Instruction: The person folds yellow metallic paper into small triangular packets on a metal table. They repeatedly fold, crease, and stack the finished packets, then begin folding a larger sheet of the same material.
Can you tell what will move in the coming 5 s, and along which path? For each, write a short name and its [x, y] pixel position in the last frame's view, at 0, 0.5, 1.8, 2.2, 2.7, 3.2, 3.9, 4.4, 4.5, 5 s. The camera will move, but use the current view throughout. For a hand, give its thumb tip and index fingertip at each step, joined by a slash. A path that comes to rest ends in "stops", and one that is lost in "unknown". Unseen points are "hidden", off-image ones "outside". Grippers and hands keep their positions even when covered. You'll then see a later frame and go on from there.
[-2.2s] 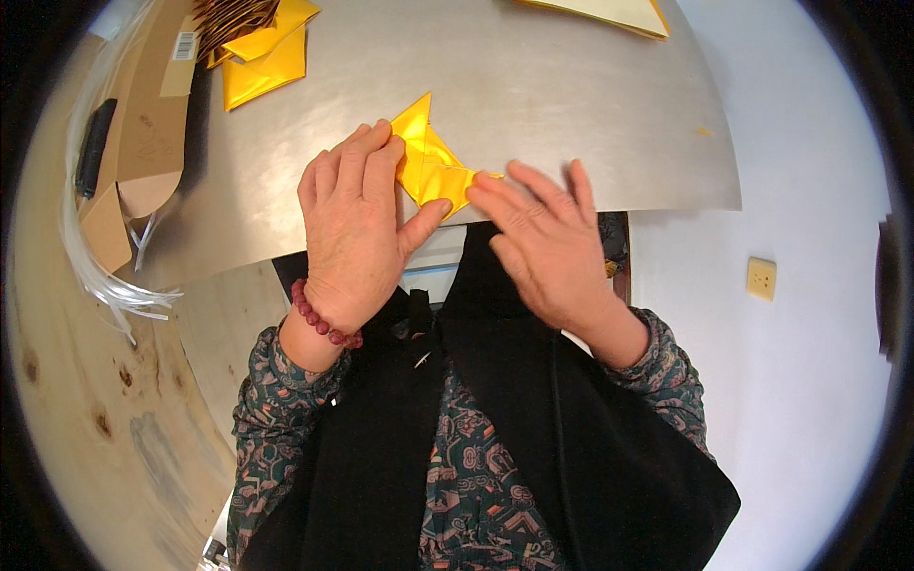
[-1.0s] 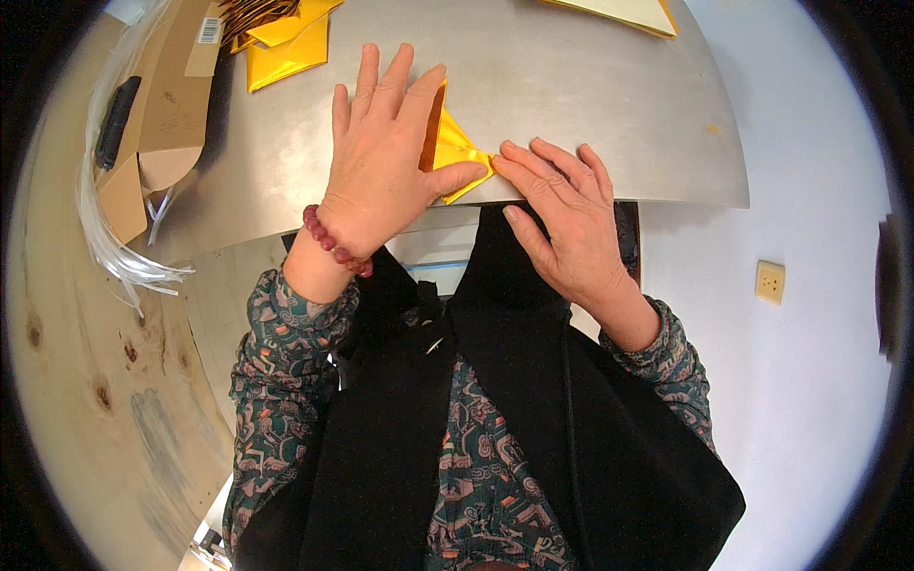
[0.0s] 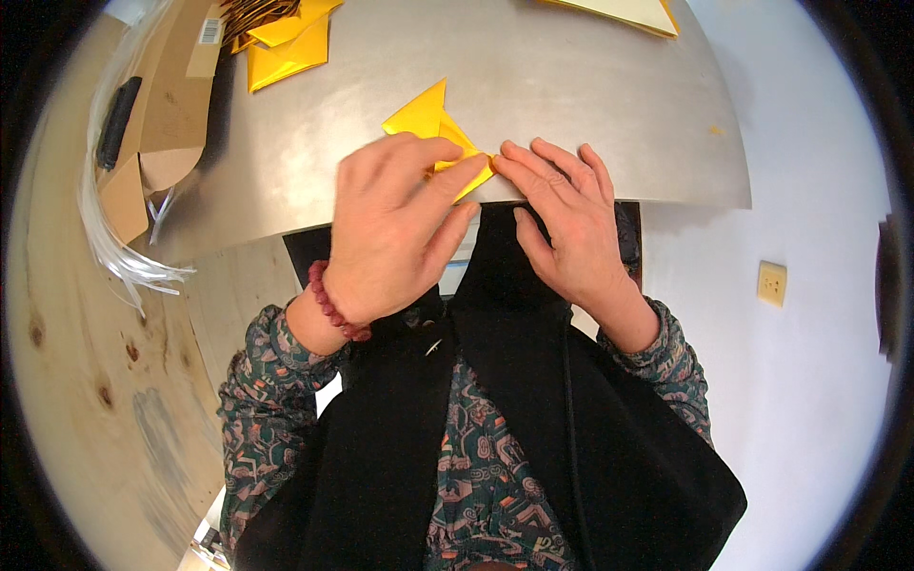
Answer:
folded gold paper packet: [436, 138] [444, 144] [404, 94] [322, 38] [325, 49] [320, 50] [308, 47] stops
left hand: [454, 205]/[472, 158] [456, 215]/[480, 186] [342, 107]/[353, 104] [278, 53]/[281, 54] [264, 67]/[264, 59] [282, 65]/[276, 63] [264, 55]/[276, 60] [262, 53]/[272, 59] [261, 53]/[272, 60] [267, 58]/[278, 60]
right hand: [531, 211]/[503, 162] [538, 210]/[505, 162] [508, 144]/[499, 83] [349, 17]/[352, 26] [349, 37]/[360, 41] [346, 42]/[359, 41] [340, 18]/[356, 27] stops

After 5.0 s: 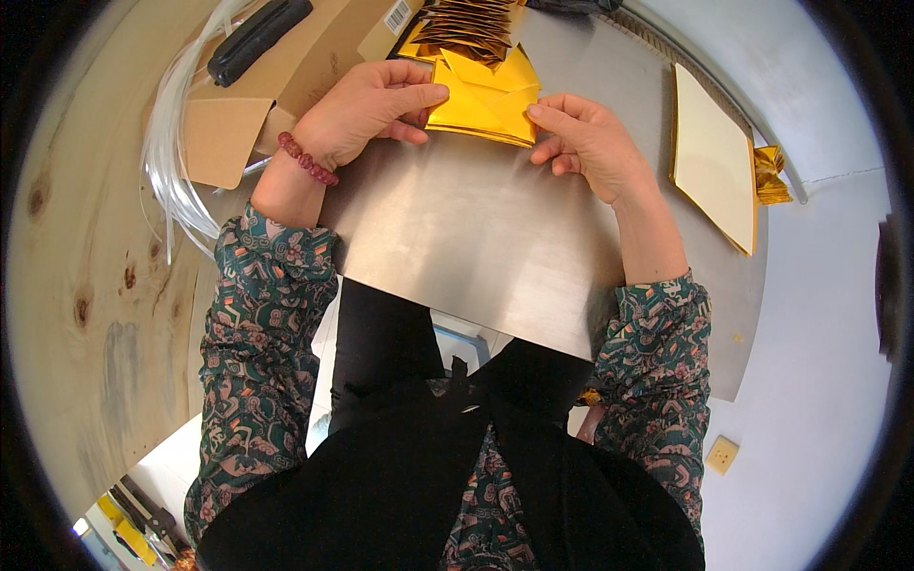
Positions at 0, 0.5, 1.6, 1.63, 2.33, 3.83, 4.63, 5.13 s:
folded gold paper packet: [484, 103] [479, 105] [482, 115] [483, 114] [486, 99] [493, 82] [488, 83] [484, 74]
left hand: [443, 87]/[444, 89] [436, 89]/[440, 86] [444, 99]/[441, 97] [445, 100]/[441, 97] [441, 72]/[435, 85] [450, 96]/[449, 109] [452, 89]/[451, 104] [480, 80]/[474, 89]

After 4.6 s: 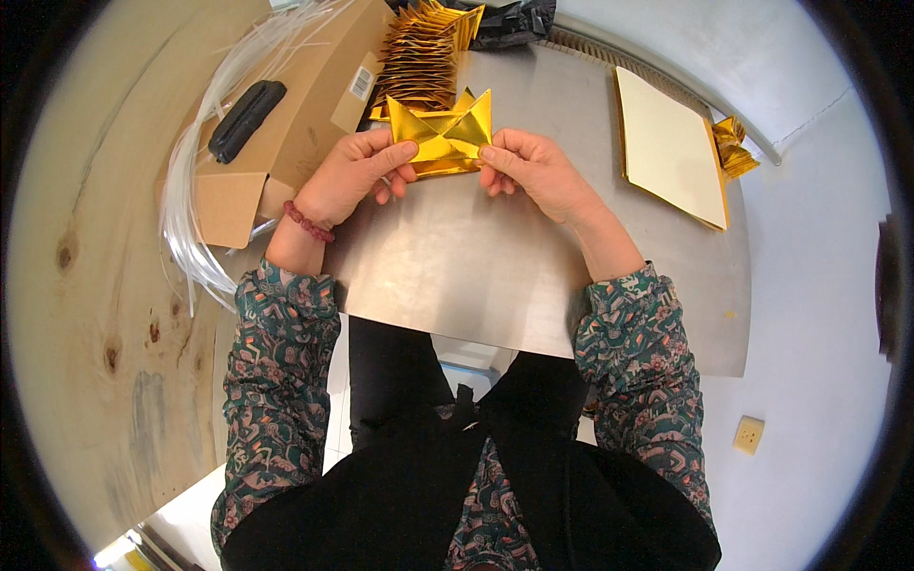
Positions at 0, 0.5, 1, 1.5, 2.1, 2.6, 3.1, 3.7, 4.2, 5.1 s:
folded gold paper packet: [441, 134] [435, 127] [428, 115] [433, 120] [446, 127] [452, 134] [439, 126] [457, 106] [457, 108] [440, 143]
left hand: [411, 145]/[414, 158] [431, 134]/[430, 142] [453, 129]/[460, 122] [461, 135]/[467, 126] [473, 149]/[478, 135] [478, 156]/[483, 143] [466, 144]/[472, 135] [430, 110]/[446, 113] [417, 104]/[430, 116] [424, 159]/[390, 146]
right hand: [480, 147]/[483, 167] [474, 151]/[474, 168] [470, 144]/[473, 160] [477, 139]/[485, 156] [491, 125]/[499, 147] [497, 123]/[498, 142] [493, 118]/[495, 146] [491, 130]/[506, 152] [490, 126]/[500, 148] [481, 149]/[489, 149]

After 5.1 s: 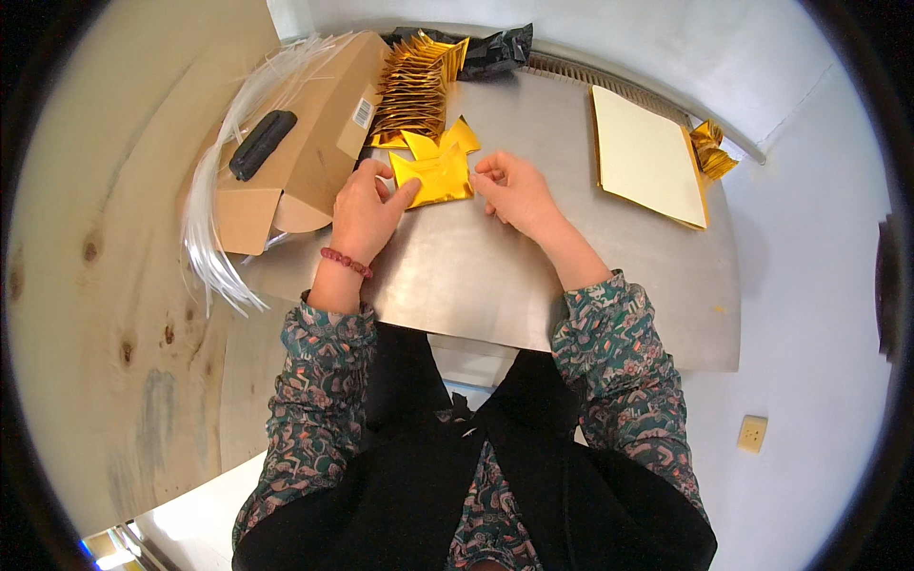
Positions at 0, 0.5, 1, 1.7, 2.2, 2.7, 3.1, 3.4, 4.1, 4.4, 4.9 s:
folded gold paper packet: [431, 177] [424, 165] stops
gold foil sheet with cream back: [648, 156] [648, 156] [648, 156] [648, 156] [648, 156] [647, 150] [651, 151] [646, 139] [556, 277] [547, 272] [540, 261]
left hand: [418, 191]/[387, 179] [416, 189]/[381, 161] [397, 178]/[388, 167] [386, 174]/[363, 152] [382, 170]/[362, 152] [366, 171]/[357, 157] [357, 192]/[357, 180] [398, 197]/[396, 179] [454, 303]/[464, 292] [466, 274]/[460, 267] [464, 250]/[455, 202]
right hand: [468, 179]/[476, 178] [464, 191]/[461, 171] [467, 183]/[463, 163] [489, 187]/[485, 159] [606, 194]/[614, 170] [607, 188]/[613, 172] [616, 182]/[616, 172] [637, 184]/[636, 175] [623, 348]/[619, 335] [620, 323]/[623, 323] [617, 301]/[626, 253]

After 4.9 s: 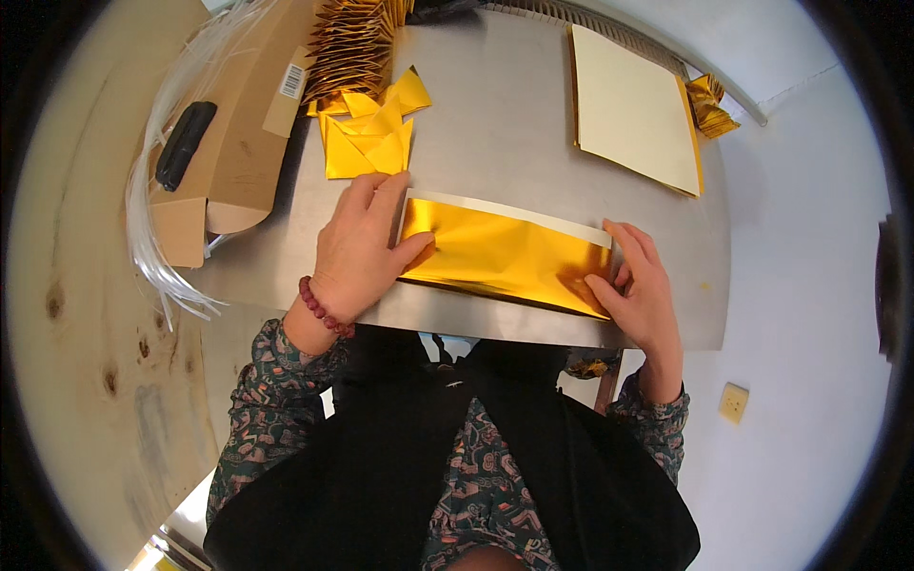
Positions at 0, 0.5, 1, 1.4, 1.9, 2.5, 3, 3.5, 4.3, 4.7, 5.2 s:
gold foil sheet with cream back: [506, 253] [503, 255] [537, 258] [524, 248] [515, 243] [515, 241] [513, 243] [516, 243] [548, 247] [554, 249] [558, 249]
left hand: [420, 236]/[406, 182] [421, 231]/[414, 190] [405, 205]/[404, 197] [410, 197]/[417, 194] [412, 201]/[421, 194] [410, 197]/[419, 192] [408, 196]/[420, 192] [405, 195]/[415, 193] [379, 192]/[389, 189] stops
right hand: [596, 282]/[607, 228] [586, 278]/[595, 250] [600, 267]/[604, 253] [637, 254]/[636, 238] [651, 249]/[648, 237] [657, 248]/[649, 236] [657, 245]/[648, 240] [654, 245]/[646, 240] [639, 243]/[631, 239] stops

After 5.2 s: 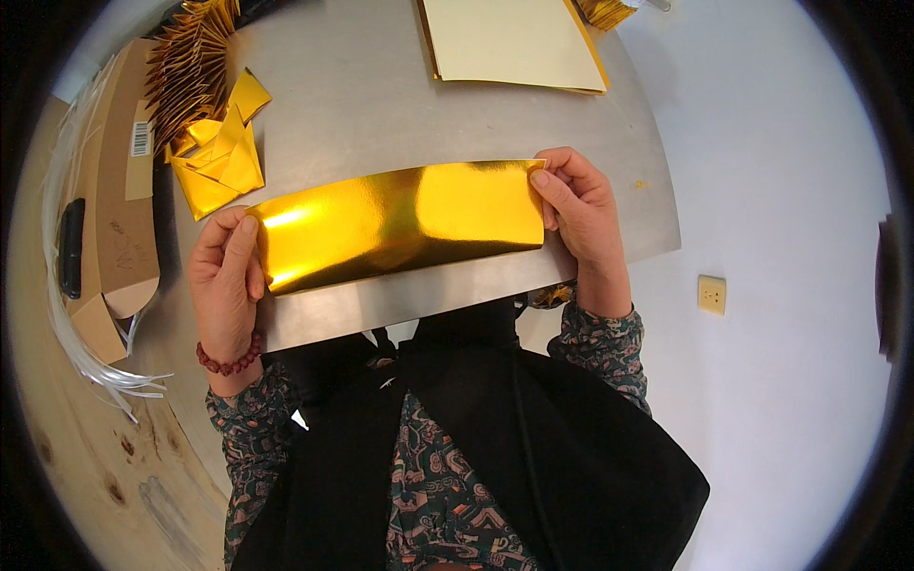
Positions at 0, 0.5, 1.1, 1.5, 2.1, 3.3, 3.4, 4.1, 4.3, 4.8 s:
gold foil sheet with cream back: [401, 218] [404, 219] [415, 225] [417, 227] [419, 220] [412, 228] [413, 228] [417, 229] [415, 228] [417, 235]
left hand: [244, 218]/[254, 211] [258, 217]/[266, 216] [304, 215]/[292, 208] [331, 232]/[363, 193] [340, 233]/[360, 201] [330, 281]/[368, 192] [330, 283]/[369, 192] [326, 272]/[366, 190] [331, 278]/[367, 191] [333, 289]/[370, 195]
right hand: [535, 171]/[526, 167] [538, 168]/[533, 167] [526, 175]/[529, 177] [526, 178]/[532, 178] [366, 247]/[361, 203] [396, 331]/[376, 269] [393, 327]/[377, 263] [333, 304]/[317, 256] [361, 328]/[339, 275] [468, 324]/[454, 269]

